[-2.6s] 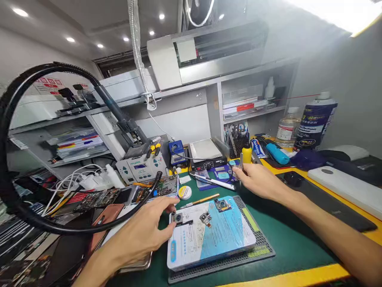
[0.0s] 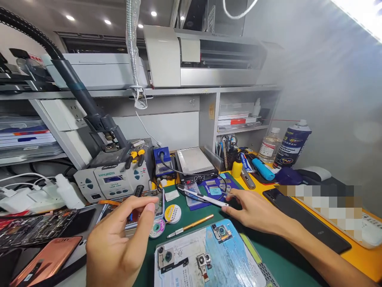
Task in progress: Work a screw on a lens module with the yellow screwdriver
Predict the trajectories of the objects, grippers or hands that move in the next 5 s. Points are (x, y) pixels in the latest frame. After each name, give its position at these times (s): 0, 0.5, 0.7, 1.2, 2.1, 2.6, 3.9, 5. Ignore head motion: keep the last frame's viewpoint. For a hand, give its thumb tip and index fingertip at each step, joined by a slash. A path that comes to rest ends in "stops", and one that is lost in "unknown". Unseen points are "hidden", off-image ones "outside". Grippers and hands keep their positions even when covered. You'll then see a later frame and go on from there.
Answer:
white and black toothbrush: (210, 200) (205, 194) (205, 192) (205, 188) (215, 186) (213, 192) stops
left hand: (151, 206)/(153, 202) (140, 197)/(142, 194) (139, 198)/(143, 195) (143, 198)/(147, 196) (149, 203)/(153, 202) (154, 203)/(157, 206) (180, 200)/(173, 198) (185, 205)/(180, 196)
right hand: (224, 206)/(229, 204) (225, 198)/(229, 200) (223, 195)/(228, 197) (219, 191)/(222, 192) (231, 189)/(233, 189) (233, 199)/(236, 196) (235, 203)/(241, 204) (235, 183)/(238, 197)

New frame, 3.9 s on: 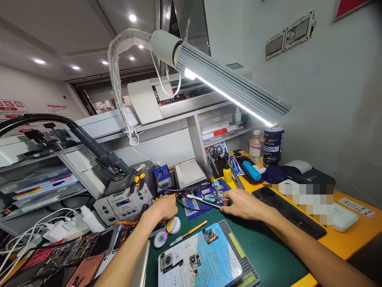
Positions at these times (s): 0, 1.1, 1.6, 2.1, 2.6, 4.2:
green solder wick spool: (160, 238) (160, 238) (161, 237) (155, 236) (161, 226) (164, 225)
left hand: (179, 211)/(173, 211) (181, 215)/(177, 208) (154, 243)/(161, 235) (158, 234)/(159, 241) (160, 219)/(159, 220) (163, 221)/(159, 226)
right hand: (224, 207)/(229, 207) (218, 190)/(224, 201) (213, 193)/(223, 206) stops

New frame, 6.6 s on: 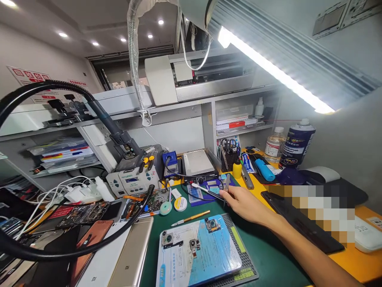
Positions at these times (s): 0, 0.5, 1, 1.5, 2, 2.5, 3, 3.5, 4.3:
metal tweezers: (227, 187) (223, 186) (226, 187) (226, 189) (227, 185) (227, 181) (225, 188) (225, 190) (225, 205)
gold-handled craft knife: (192, 218) (192, 218) (192, 218) (193, 218) (197, 219) (206, 201) stops
right hand: (220, 191)/(231, 203) (219, 189)/(228, 202) (219, 183)/(221, 198) (217, 184)/(222, 200) (220, 183)/(223, 198) (221, 183)/(224, 197) (222, 190)/(225, 202) (220, 193)/(224, 205) (211, 205)/(211, 224)

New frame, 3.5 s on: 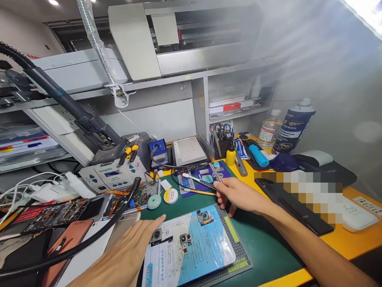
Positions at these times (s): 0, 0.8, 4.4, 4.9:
metal tweezers: (218, 179) (225, 197) (210, 199) (210, 199)
left hand: (151, 266)/(161, 220) (168, 274)/(182, 258) unknown
right hand: (214, 182)/(218, 195) (204, 200)/(204, 219) (227, 167)/(228, 171) (228, 156)/(233, 156)

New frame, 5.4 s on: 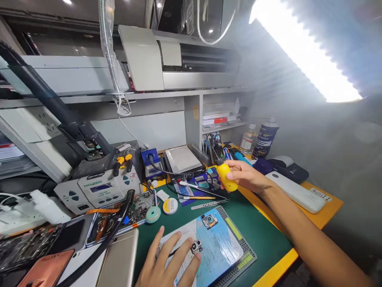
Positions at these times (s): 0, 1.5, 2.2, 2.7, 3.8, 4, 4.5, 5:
yellow screwdriver: (226, 177) (224, 218) (225, 221) (224, 223) stops
left hand: (192, 283)/(198, 257) outside/(198, 261) outside/(201, 262) outside/(197, 259) outside/(197, 259) outside/(200, 258) outside/(199, 260) outside/(200, 259)
right hand: (225, 177)/(221, 172) (234, 232)/(226, 219) (240, 236)/(227, 222) (237, 240)/(226, 223) (237, 239)/(223, 225) (236, 240)/(223, 225) stops

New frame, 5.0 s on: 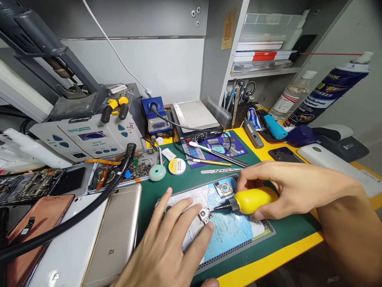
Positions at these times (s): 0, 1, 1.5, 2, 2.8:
left hand: (213, 269)/(212, 229) (214, 270)/(210, 230) (215, 272)/(211, 229) (209, 272)/(211, 229) (204, 272)/(212, 228)

